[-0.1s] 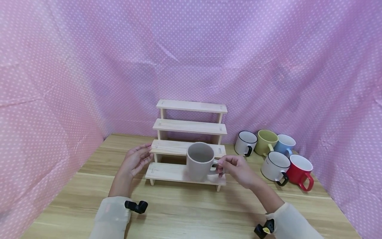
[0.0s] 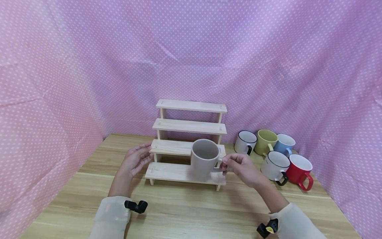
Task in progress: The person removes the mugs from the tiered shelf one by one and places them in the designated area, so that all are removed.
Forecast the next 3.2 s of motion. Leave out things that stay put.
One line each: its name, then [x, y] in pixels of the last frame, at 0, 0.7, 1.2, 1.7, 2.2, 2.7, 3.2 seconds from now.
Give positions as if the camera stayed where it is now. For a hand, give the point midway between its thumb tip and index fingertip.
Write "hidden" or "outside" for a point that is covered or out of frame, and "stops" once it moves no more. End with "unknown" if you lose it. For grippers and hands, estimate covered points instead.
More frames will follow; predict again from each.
gray-beige mug: [205, 159] [238, 144] [256, 147] [258, 153] [257, 159] [256, 161] [255, 162]
right hand: [222, 165] [257, 156] [272, 161] [268, 166] [263, 169] [261, 171] [258, 174]

